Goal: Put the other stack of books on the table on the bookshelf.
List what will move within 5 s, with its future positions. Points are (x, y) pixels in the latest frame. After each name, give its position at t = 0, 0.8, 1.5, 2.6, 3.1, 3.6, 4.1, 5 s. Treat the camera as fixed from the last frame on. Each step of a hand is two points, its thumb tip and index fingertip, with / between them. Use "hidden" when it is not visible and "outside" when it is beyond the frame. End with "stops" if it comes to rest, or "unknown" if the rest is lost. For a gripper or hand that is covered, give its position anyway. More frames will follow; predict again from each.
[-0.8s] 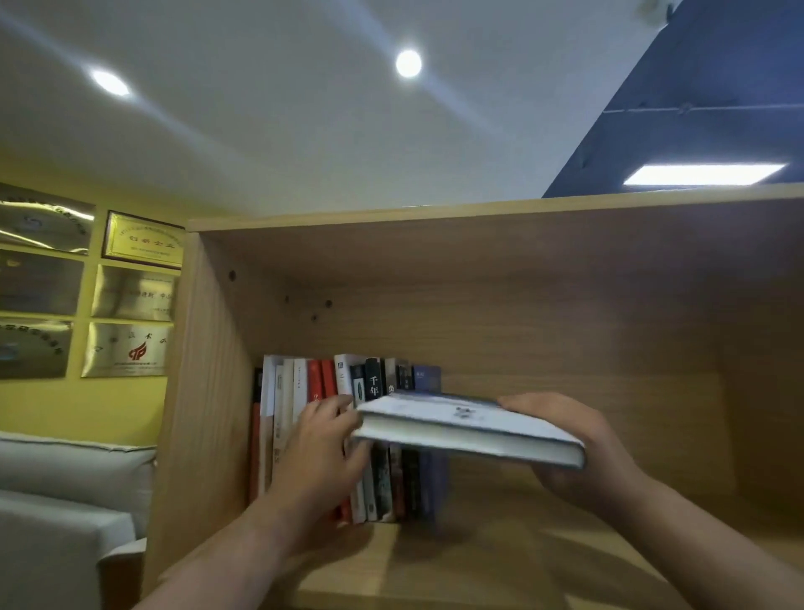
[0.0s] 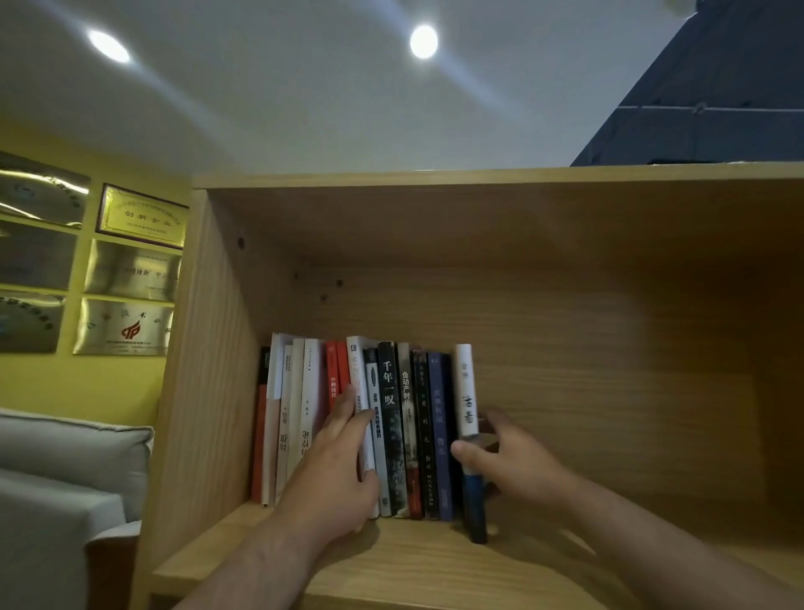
white and blue book: (470, 440) (455, 433) stops
white feather-patterned book: (295, 405) (300, 427) (277, 409) (523, 407) (468, 431) stops
pink book with white band: (273, 418) (273, 418) (273, 418) (273, 418) (273, 418) (279, 388) (288, 416) (450, 450)
left hand: (375, 462)/(371, 393) (319, 365)/(310, 350) (239, 309)/(225, 281) (352, 438)/(328, 383) (349, 431)/(335, 383) (306, 420)/(279, 388) (274, 392)/(279, 385) (379, 396)/(398, 384)
right hand: (449, 443)/(455, 413) (432, 459)/(454, 395) (445, 440)/(455, 397) (524, 425)/(524, 398) (446, 454)/(462, 408) (451, 446)/(463, 422) (452, 443)/(466, 416) (494, 396)/(485, 398)

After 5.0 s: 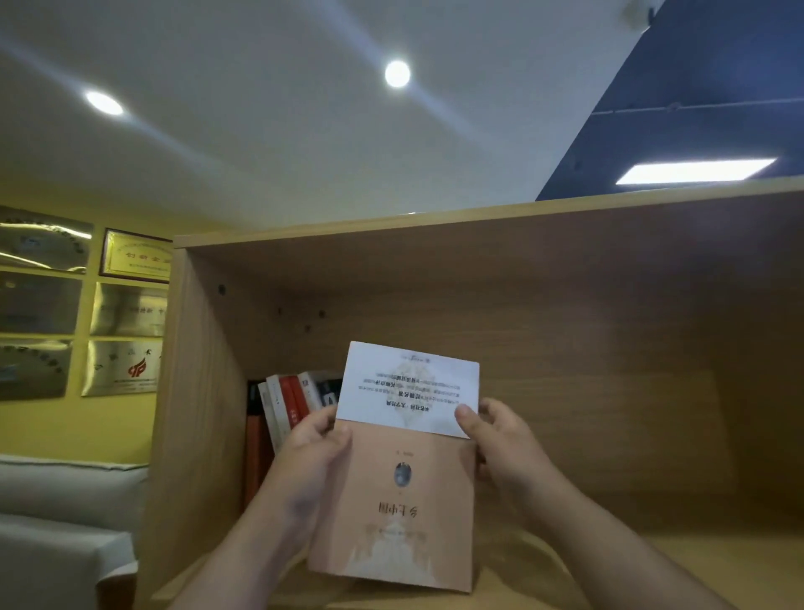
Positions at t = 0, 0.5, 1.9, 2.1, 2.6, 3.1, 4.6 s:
white and blue book: (424, 449) (424, 449) (424, 449) (420, 453) (389, 452) stops
white feather-patterned book: (436, 451) (436, 451) (436, 451) (432, 452) (400, 450) stops
pink book with white band: (402, 465) (477, 419) (448, 450) (445, 451) (412, 449) stops
row of assorted books: (301, 400) (301, 400) (301, 400) (349, 452) (326, 451) stops
left hand: (347, 421)/(364, 408) (395, 460)/(399, 435) (339, 434)/(301, 408) (329, 459)/(310, 451) (298, 444)/(275, 426) (333, 493)/(291, 402) (322, 495)/(299, 412)
right hand: (455, 412)/(448, 414) (526, 457)/(520, 444) (456, 449)/(441, 466) (455, 449)/(436, 476) (402, 431)/(402, 454) (394, 483)/(399, 430) (395, 487)/(405, 420)

